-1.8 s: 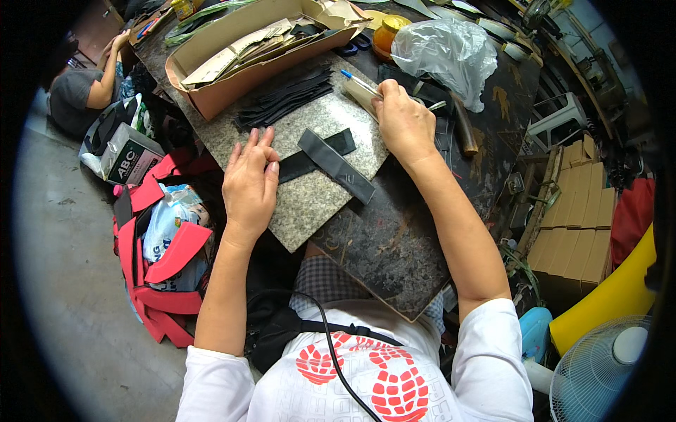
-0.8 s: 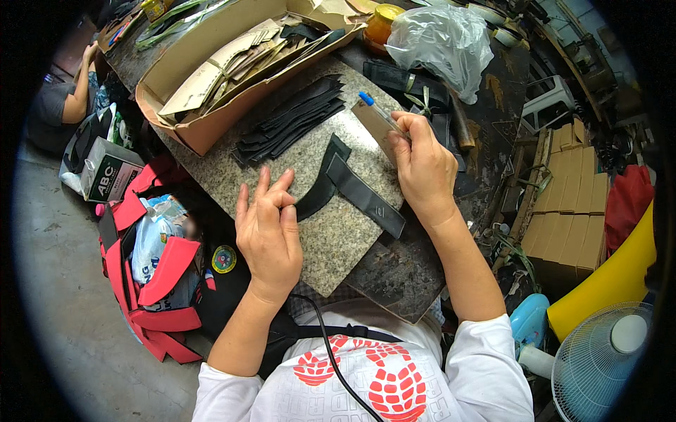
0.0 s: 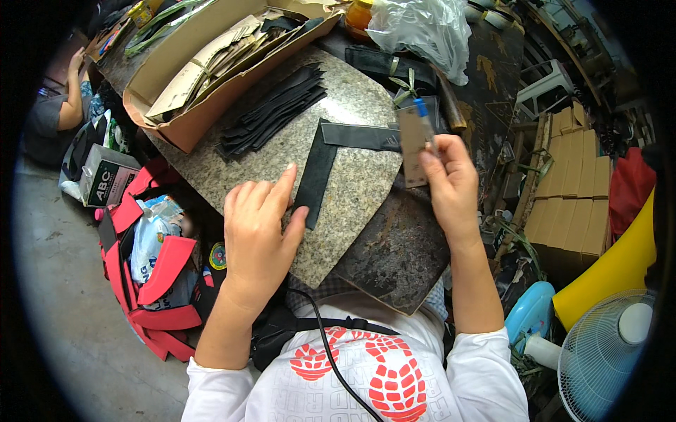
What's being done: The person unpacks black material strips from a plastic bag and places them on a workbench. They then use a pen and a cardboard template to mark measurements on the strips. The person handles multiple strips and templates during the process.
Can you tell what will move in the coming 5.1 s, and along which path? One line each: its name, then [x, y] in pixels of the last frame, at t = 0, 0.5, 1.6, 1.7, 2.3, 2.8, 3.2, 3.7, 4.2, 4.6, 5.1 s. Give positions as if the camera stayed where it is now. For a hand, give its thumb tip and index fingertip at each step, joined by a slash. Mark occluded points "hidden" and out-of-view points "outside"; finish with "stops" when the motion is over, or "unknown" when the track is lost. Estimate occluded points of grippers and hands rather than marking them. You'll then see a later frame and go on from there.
blue-capped ballpoint pen: [428, 129] [411, 149] [402, 149] [400, 149] [376, 124] [410, 164] [406, 167] [406, 164] [335, 176] [360, 185] [475, 142]
tan cardboard template: [414, 146] [391, 146] [372, 168] [371, 168] [320, 178] [322, 180] [323, 181] [323, 182] [323, 185] [347, 181] [448, 122]
black material strip: [316, 174] [310, 149] [322, 209] [320, 204] [316, 186] [316, 182] [317, 184] [318, 185] [320, 188] [341, 190] [341, 190]
left hand: [302, 215]/[295, 171] [295, 181]/[303, 154] [299, 184]/[298, 129] [297, 180]/[298, 124] [322, 195]/[300, 159] [328, 204]/[307, 159] [330, 207]/[308, 162] [330, 206]/[307, 161] [309, 188]/[303, 158] [325, 172]/[327, 134] [347, 139]/[354, 127]
right hand: [420, 152]/[421, 147] [405, 163]/[408, 146] [390, 173]/[387, 161] [388, 174]/[386, 161] [367, 159]/[368, 162] [377, 173]/[382, 170] [371, 178]/[376, 175] [354, 191]/[366, 182] [348, 193]/[349, 175] [365, 198]/[374, 182] [455, 141]/[457, 140]

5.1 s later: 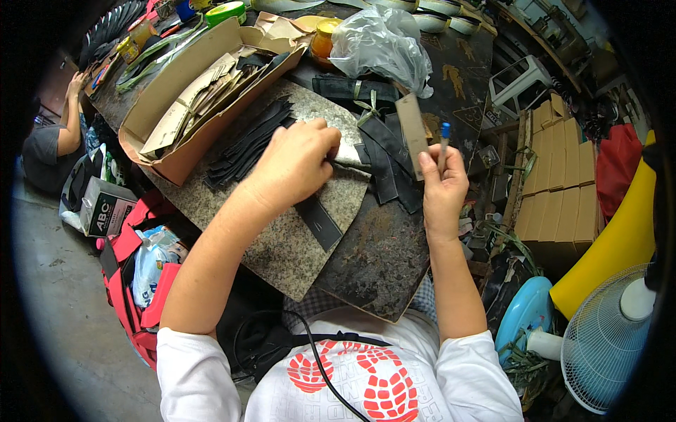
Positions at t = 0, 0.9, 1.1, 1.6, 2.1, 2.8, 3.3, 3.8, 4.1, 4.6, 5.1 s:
blue-capped ballpoint pen: [443, 150] [439, 143] [437, 142] [460, 144] [452, 150] [394, 187] [359, 209] [343, 232] [365, 187] [322, 208] [434, 184]
tan cardboard template: [414, 135] [414, 133] [412, 131] [435, 131] [423, 132] [363, 180] [329, 200] [305, 230] [334, 182] [296, 208] [389, 147]
black material strip: [338, 162] [317, 135] [309, 131] [318, 136] [307, 148] hidden hidden hidden hidden hidden hidden
black material strip: hidden hidden hidden hidden hidden [319, 218] [302, 216] [276, 229] [279, 229] [292, 199] [292, 199]
black strip with matte backing: hidden hidden hidden hidden hidden hidden [290, 160] [290, 160] [290, 160] [290, 160] [305, 144]
black material strip: hidden hidden hidden hidden [336, 197] [336, 194] [336, 194] [332, 189] [364, 180] stops
left hand: [321, 163]/[326, 151] [367, 172]/[375, 171] [347, 165]/[368, 161] [371, 163]/[380, 154] [312, 197]/[318, 193] [315, 187]/[310, 155] [279, 219]/[283, 191] [241, 216]/[244, 185] [258, 241]/[250, 215] [260, 233]/[242, 209] [308, 192]/[295, 164]
right hand: [422, 152]/[425, 151] [422, 149]/[421, 147] [422, 149]/[422, 146] [437, 146]/[440, 146] [429, 151]/[432, 148] [376, 195]/[373, 191] [355, 212]/[357, 201] [338, 222]/[338, 211] [347, 206]/[351, 197] [328, 213]/[308, 180] [403, 173]/[399, 154]

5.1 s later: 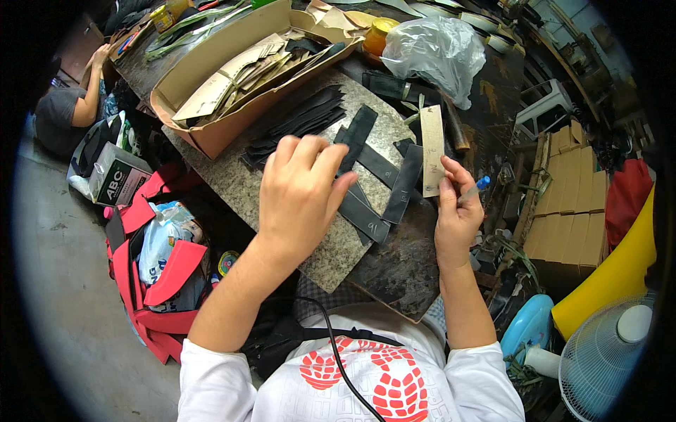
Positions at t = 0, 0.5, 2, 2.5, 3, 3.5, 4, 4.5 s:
blue-capped ballpoint pen: [470, 192] [467, 201] [504, 190] [507, 190] [489, 195] [485, 207] [506, 186] [504, 184]
tan cardboard template: [432, 151] [429, 153] [473, 152] [476, 152] [453, 152] [442, 146] [477, 151] [474, 150]
black strip with matte backing: [357, 135] [329, 134] hidden hidden hidden hidden hidden hidden
black material strip: [402, 184] [402, 184] [402, 184] [459, 169] [331, 219] [336, 218] [376, 194] [384, 205]
black material strip: [374, 161] [374, 161] [374, 161] [374, 161] [374, 161] [374, 161] [374, 161] [368, 140]
left hand: [351, 184]/[344, 153] [321, 156]/[321, 118] [386, 203]/[395, 178] [430, 164]/[432, 148] [321, 238]/[320, 212] [321, 237]/[314, 196] [356, 193]/[361, 161] [422, 144]/[427, 143]
right hand: [442, 178]/[441, 159] [439, 181]/[438, 166] [477, 176]/[478, 159] [479, 176]/[480, 159] [459, 181]/[456, 163] [455, 187]/[449, 166] [478, 173]/[480, 157] [478, 173]/[478, 157]

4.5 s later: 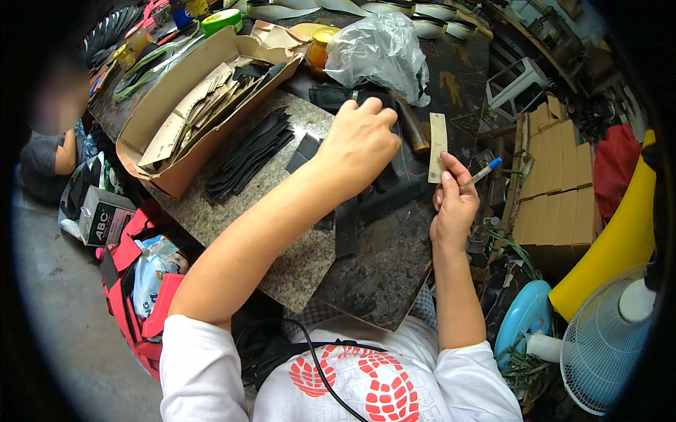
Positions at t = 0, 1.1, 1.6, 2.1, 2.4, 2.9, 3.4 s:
blue-capped ballpoint pen: [474, 178] [375, 227] [405, 205] [350, 231] [301, 244] [381, 224] [376, 215]
tan cardboard template: [437, 148] [324, 209] [346, 182] [301, 212] [287, 214] [293, 218] [294, 220]
black material strip: hidden [299, 238] [280, 228] [290, 220] [290, 212] [296, 216] [296, 217]
left hand: [377, 152]/[383, 150] [285, 235]/[293, 216] [269, 228]/[256, 198] [286, 243]/[274, 218] [290, 231]/[276, 199] [296, 236]/[278, 201] [298, 238]/[279, 203]
right hand: [444, 171]/[443, 154] [365, 230]/[343, 212] [376, 208]/[361, 188] [336, 235]/[316, 212] [320, 242]/[305, 223] [341, 223]/[343, 222] [330, 227]/[337, 226]

